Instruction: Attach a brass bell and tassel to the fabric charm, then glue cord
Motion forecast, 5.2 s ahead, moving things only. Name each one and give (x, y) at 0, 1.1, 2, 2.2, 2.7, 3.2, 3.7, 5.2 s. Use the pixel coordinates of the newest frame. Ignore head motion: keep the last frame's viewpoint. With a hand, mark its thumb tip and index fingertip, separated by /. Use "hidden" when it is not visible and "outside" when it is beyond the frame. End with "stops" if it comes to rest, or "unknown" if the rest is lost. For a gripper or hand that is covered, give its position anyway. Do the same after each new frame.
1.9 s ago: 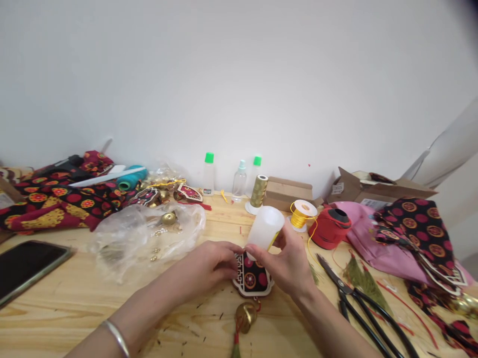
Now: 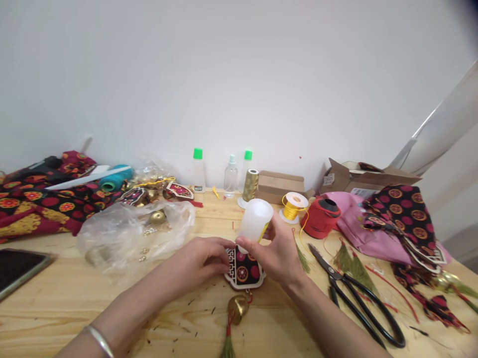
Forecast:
white glue bottle with yellow label: (254, 223) (254, 222) (274, 213) (284, 210) (283, 209) (286, 209) (287, 208) (295, 207)
left hand: (231, 268)/(235, 277) (231, 267)/(233, 276) (234, 261)/(241, 266) (240, 255)/(247, 257) (242, 252)/(251, 251) (237, 254)/(247, 250) (236, 261)/(248, 254) (235, 262)/(246, 253)
right hand: (240, 238)/(250, 213) (239, 238)/(250, 208) (262, 217)/(274, 206) (271, 211)/(283, 206) (272, 210)/(284, 205) (274, 209)/(286, 204) (275, 208)/(287, 205) (283, 205)/(294, 201)

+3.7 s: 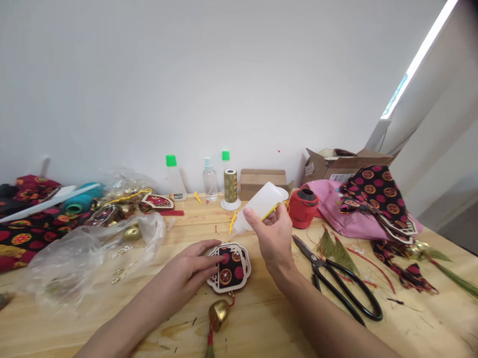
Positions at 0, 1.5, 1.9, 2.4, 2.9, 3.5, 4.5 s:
left hand: (217, 267)/(231, 258) (216, 268)/(229, 257) (223, 257)/(228, 255) (230, 254)/(233, 254) (229, 255)/(235, 253) (224, 262)/(235, 253) (121, 251)/(128, 253)
right hand: (247, 207)/(260, 203) (254, 204)/(267, 198) (252, 204)/(264, 199) (249, 207)/(261, 202) (254, 204)/(265, 197) (255, 204)/(266, 197) (261, 205)/(263, 200)

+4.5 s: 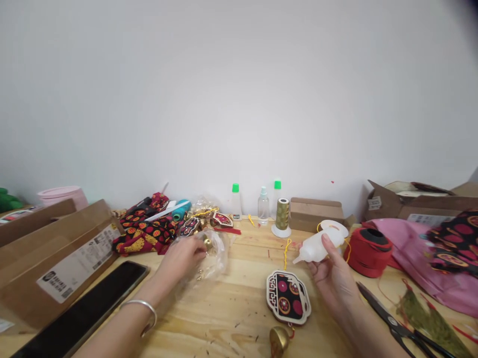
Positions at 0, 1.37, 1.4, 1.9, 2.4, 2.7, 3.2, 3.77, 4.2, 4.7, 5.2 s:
white glue bottle with yellow label: (320, 246) (316, 250) (315, 248) (310, 251) (305, 251) (306, 245) stops
tiny gold metal ornament: hidden (200, 236) (200, 236) (205, 238) (210, 238) (208, 241) (248, 290) (275, 280) (292, 288) (278, 280) (278, 268)
right hand: (321, 237)/(321, 232) (319, 237)/(311, 243) (319, 238)/(311, 243) (311, 238)/(304, 249) (312, 243)/(310, 253) (329, 263)/(329, 265) (254, 293)/(247, 286) (274, 284)/(272, 288) (290, 295)/(289, 296) (280, 284)/(278, 286) (280, 271)/(276, 273)

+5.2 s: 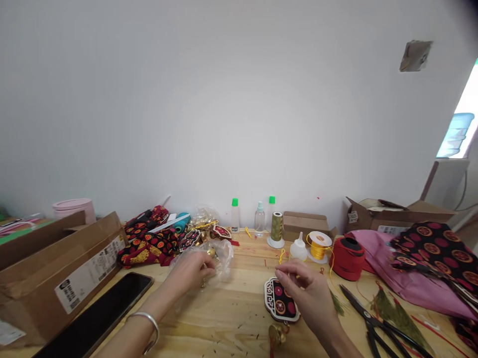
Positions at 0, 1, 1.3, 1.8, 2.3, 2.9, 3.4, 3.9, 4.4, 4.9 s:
tiny gold metal ornament: (276, 270) (279, 274) (274, 269) (276, 271) (275, 272) (275, 269) (279, 267) (282, 264) (286, 262) (279, 264)
left hand: (212, 267)/(212, 271) (279, 270)/(280, 282) (275, 268)/(276, 281) (277, 272)/(280, 276) (277, 274)/(280, 277) (277, 270)/(277, 276) outside (310, 336)/(309, 335) (281, 265)/(287, 266) (268, 258)/(270, 272)
right hand: (278, 271)/(275, 274) (279, 277)/(276, 275) (278, 271)/(270, 269) (281, 273)/(272, 272) (281, 275)/(273, 273) (278, 267)/(276, 278) (303, 256)/(306, 265) (299, 257)/(296, 267) (288, 261)/(291, 282) (297, 261)/(303, 247)

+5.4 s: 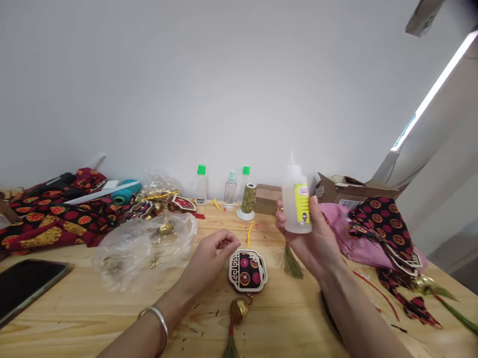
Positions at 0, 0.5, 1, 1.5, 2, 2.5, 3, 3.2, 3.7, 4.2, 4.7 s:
white glue bottle with yellow label: (297, 201) (291, 214) (300, 222) (279, 233) (270, 240) stops
tiny gold metal ornament: (240, 243) (244, 248) (248, 257) hidden hidden hidden hidden hidden hidden hidden hidden
left hand: (239, 241)/(238, 250) (243, 245)/(245, 255) (246, 253)/(247, 264) (242, 263)/(243, 270) (241, 268)/(241, 273) stops
right hand: (307, 199)/(292, 194) (302, 220)/(302, 208) (310, 210)/(297, 213) (265, 239)/(276, 225) (258, 258)/(264, 238) (258, 264)/(264, 250) (258, 269)/(263, 251) (258, 266)/(263, 248) (257, 266)/(263, 252) (256, 266)/(261, 250) (256, 265)/(262, 248)

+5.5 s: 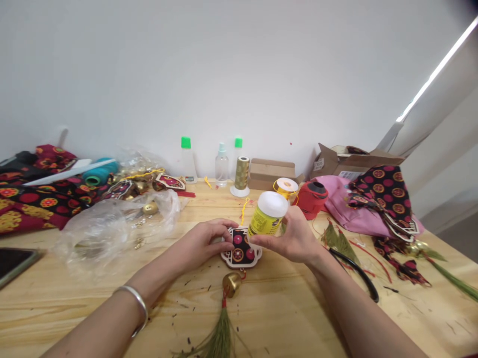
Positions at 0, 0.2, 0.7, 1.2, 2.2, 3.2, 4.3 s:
white glue bottle with yellow label: (267, 216) (265, 217) (264, 217) (263, 218) (264, 217) (282, 200) (300, 191)
left hand: (234, 244)/(232, 250) (234, 244)/(232, 250) (233, 245)/(232, 251) (234, 244)/(233, 250) (234, 244)/(232, 250) (245, 247)/(250, 250) (243, 257)/(256, 251)
right hand: (249, 239)/(256, 223) (248, 242)/(254, 226) (248, 242)/(253, 224) (248, 244)/(254, 225) (248, 242)/(253, 222) (263, 214)/(271, 203) (278, 200)/(286, 190)

